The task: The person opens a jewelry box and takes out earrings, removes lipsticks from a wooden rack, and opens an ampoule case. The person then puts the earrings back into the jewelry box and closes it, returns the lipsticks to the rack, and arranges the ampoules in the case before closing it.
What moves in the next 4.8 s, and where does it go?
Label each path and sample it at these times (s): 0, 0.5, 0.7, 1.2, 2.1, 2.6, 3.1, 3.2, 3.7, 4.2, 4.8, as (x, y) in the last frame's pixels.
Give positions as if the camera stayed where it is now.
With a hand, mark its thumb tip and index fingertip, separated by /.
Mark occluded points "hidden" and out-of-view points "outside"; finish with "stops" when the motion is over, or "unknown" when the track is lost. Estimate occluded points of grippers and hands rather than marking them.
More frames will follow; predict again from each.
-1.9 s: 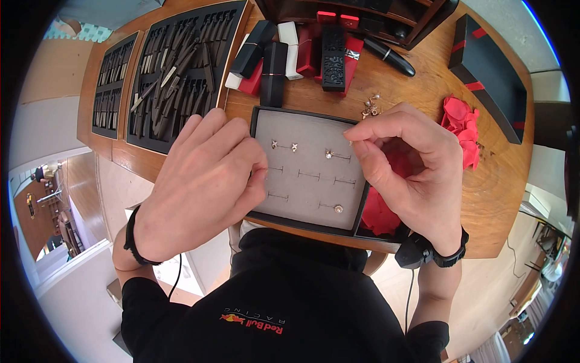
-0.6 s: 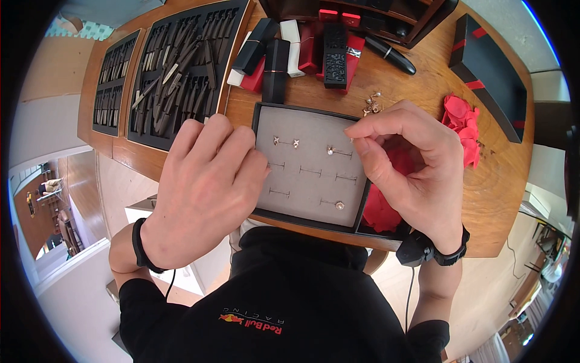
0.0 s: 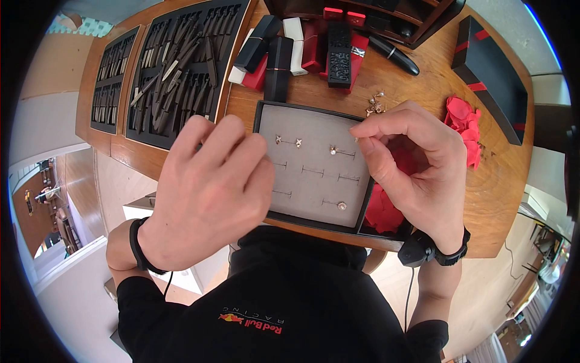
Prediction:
square stud earring: hidden hidden hidden hidden (370, 137) (365, 142) hidden hidden hidden (300, 168) (300, 170)
left hand: (242, 181)/(252, 166) (243, 190)/(251, 173) (240, 189)/(254, 168) (244, 201)/(256, 172) (326, 158)/(348, 129) (340, 143)/(352, 129) (308, 146)/(326, 132) (296, 168)/(312, 155) (273, 192)/(296, 169) (274, 191)/(290, 176) (271, 188)/(290, 165)
right hand: (367, 146)/(358, 131) (368, 147)/(357, 132) (369, 146)/(357, 131) (368, 146)/(358, 131) (374, 143)/(377, 117) (366, 151)/(374, 127) (370, 147)/(375, 127) (370, 145)/(375, 127) (371, 145)/(369, 128) stops

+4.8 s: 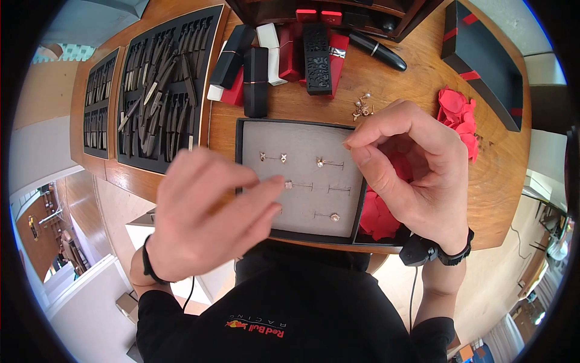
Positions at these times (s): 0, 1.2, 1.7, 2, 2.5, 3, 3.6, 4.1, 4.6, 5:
pearl earring with gold top: hidden hidden (368, 161) (347, 185) (329, 192) stops
left hand: (260, 207)/(275, 183) (292, 119)/(260, 121) (295, 118)/(265, 123) (299, 119)/(268, 121) (303, 120)/(269, 123) (304, 121)/(272, 124) stops
right hand: (359, 155)/(356, 143) (377, 99)/(372, 89) (381, 166)/(372, 154) (357, 191)/(353, 174) (337, 208)/(339, 189) (339, 204)/(344, 191) (335, 204)/(339, 187) (345, 203)/(338, 188) (379, 101)/(361, 86) (371, 103)/(362, 91)

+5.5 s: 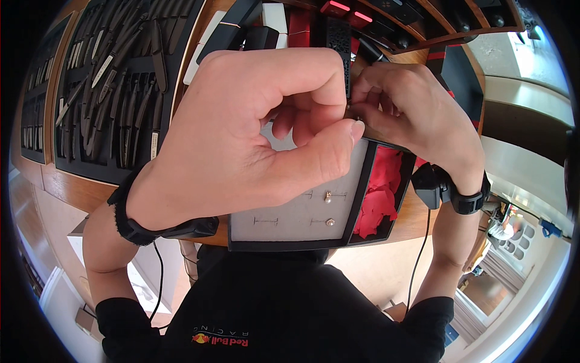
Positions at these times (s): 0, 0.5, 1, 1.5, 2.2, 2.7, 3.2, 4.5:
pearl earring with gold top: hidden (392, 132) (393, 167) (392, 201) (363, 204) (369, 213) (353, 203) (344, 197)
left hand: (345, 139)/(306, 135) (343, 138)/(307, 137) (340, 139)/(306, 139) (344, 141)/(310, 137) (332, 135)/(300, 135) unknown
right hand: (367, 111)/(367, 99) (396, 136)/(397, 129) (400, 182)/(386, 164) (369, 209)/(373, 194) (360, 212)/(363, 198) (353, 227)/(360, 201) (350, 217)/(361, 196) (348, 204)/(362, 190)

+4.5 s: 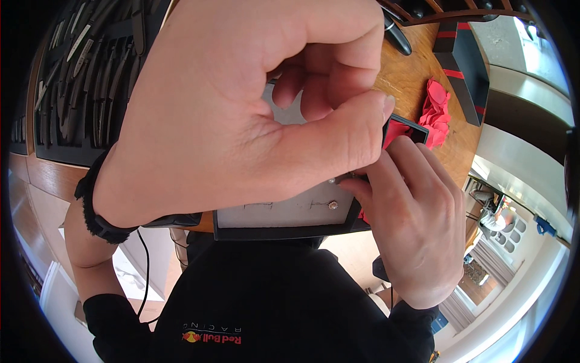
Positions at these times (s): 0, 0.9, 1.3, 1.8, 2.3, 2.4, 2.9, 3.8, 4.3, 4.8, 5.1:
small pearl stud earring: (380, 55) (380, 55) (380, 55) (374, 66) (409, 133) (397, 155) (329, 183) hidden hidden (271, 205) (271, 205)
left hand: (351, 107)/(313, 101) (351, 114)/(314, 108) (369, 119)/(322, 111) (361, 119)/(313, 107) (370, 118)/(322, 105) (369, 116)/(321, 103) (376, 110)/(323, 99) (385, 117)/(319, 102) (372, 118)/(316, 104) (386, 123)/(323, 109) (373, 114)/(328, 109)
right hand: (354, 185)/(372, 169) (363, 188)/(371, 172) (403, 124)/(413, 112) (376, 69)/(371, 57) (403, 143)/(410, 137) (392, 162)/(398, 159) (342, 189)/(345, 174) (296, 223)/(291, 217) (305, 218)/(279, 201) (393, 163)/(383, 155) (425, 90)/(413, 70)

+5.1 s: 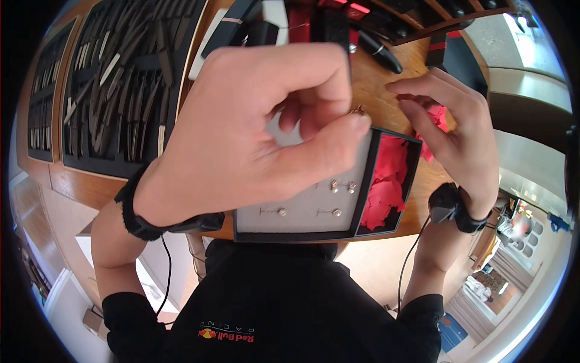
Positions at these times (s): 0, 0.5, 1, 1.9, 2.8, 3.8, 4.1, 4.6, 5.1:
small pearl stud earring: hidden (360, 110) (366, 103) (361, 107) (272, 216) stops
left hand: (352, 133)/(314, 132) (337, 139)/(306, 132) (339, 132)/(319, 116) (332, 121)/(330, 99) (248, 224)/(254, 216) (254, 243)/(279, 219) (267, 242)/(290, 211) (317, 140)/(335, 119) (306, 172)/(336, 155)
right hand: (412, 104)/(398, 87) (381, 111)/(368, 97) (373, 97)/(372, 90) (367, 133)/(359, 113) (379, 127)/(364, 118) (379, 126)/(364, 119) (375, 127)/(362, 117) (404, 97)/(397, 85) (371, 126)/(362, 111)

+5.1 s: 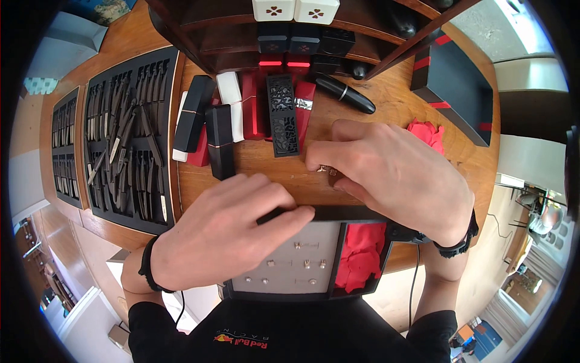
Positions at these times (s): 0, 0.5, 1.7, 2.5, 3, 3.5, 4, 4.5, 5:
gold crystal stud earring: hidden hidden (339, 159) (323, 224) (318, 228) (315, 226) (315, 227) (317, 221) (314, 220)
left hand: (278, 228)/(301, 214) (278, 229)/(299, 217) (276, 200)/(292, 185) (292, 225)/(303, 223) (290, 225)/(301, 224) (290, 226)/(302, 222) (291, 228)/(306, 226) (286, 225)/(306, 219) (295, 224)/(308, 220)
right hand: (342, 177)/(330, 165) (341, 158)/(337, 152) (356, 157)/(349, 151) (320, 228)/(325, 216) (320, 233)/(329, 220) (322, 232)/(330, 221) (339, 216)/(350, 204) (339, 213)/(342, 204) (340, 216)/(344, 212)

